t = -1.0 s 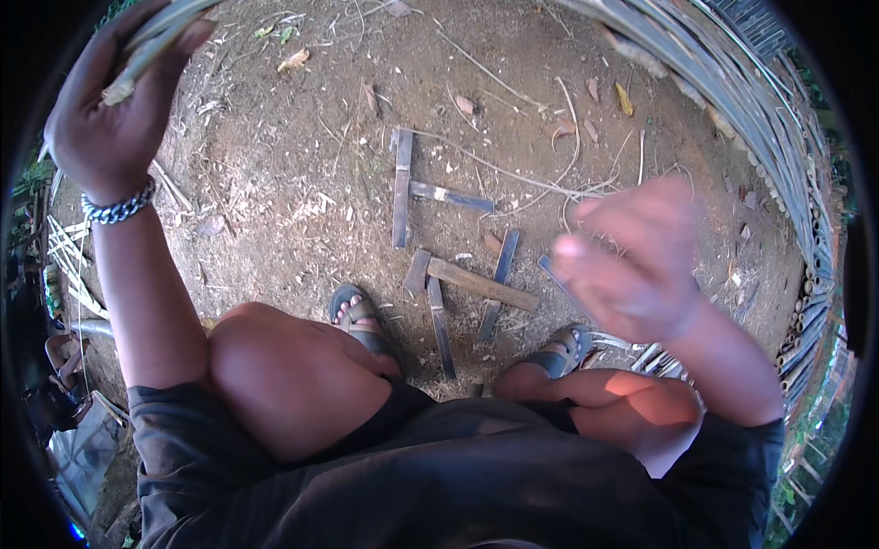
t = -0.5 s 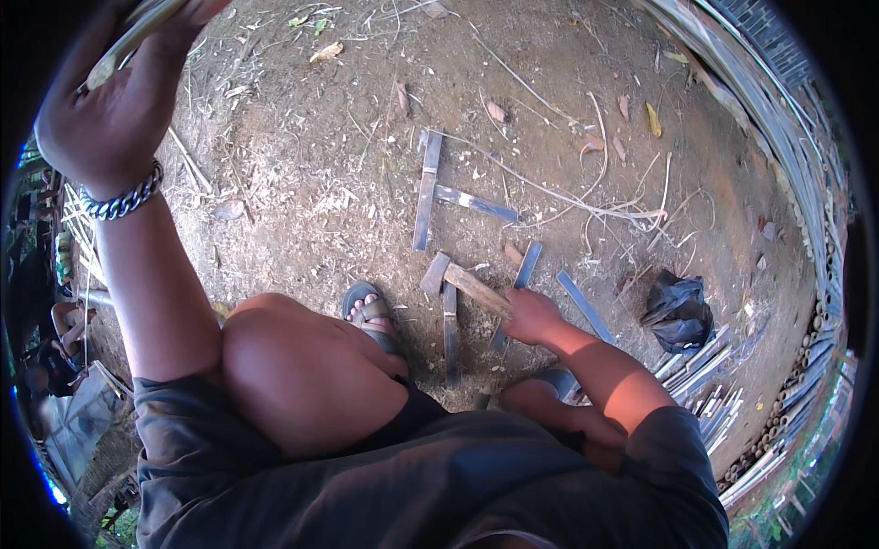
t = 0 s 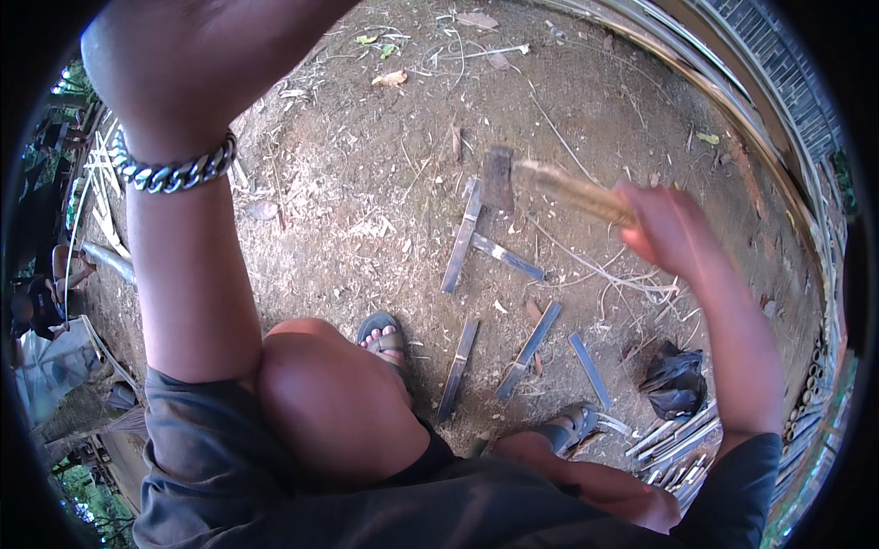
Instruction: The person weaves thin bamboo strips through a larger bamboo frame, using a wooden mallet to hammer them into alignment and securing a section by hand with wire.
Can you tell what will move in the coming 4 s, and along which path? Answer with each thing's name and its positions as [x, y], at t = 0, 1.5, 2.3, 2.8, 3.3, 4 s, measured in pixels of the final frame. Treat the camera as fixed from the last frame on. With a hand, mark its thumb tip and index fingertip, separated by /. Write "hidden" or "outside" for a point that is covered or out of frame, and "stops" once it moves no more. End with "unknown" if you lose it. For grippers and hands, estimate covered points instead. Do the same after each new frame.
wooden-handled mallet: [563, 189] [537, 156] [579, 71] [534, 342] [534, 349] [683, 433]
woven bamboo frame: [717, 75] [729, 97] [756, 141] [710, 110] hidden hidden
left hand: outside [465, 3]/outside outside [476, 30]/outside unknown
right hand: [616, 237]/[616, 212] [638, 194]/[648, 175] [639, 193]/[652, 163] [569, 377]/[571, 359] [565, 378]/[575, 352] unknown

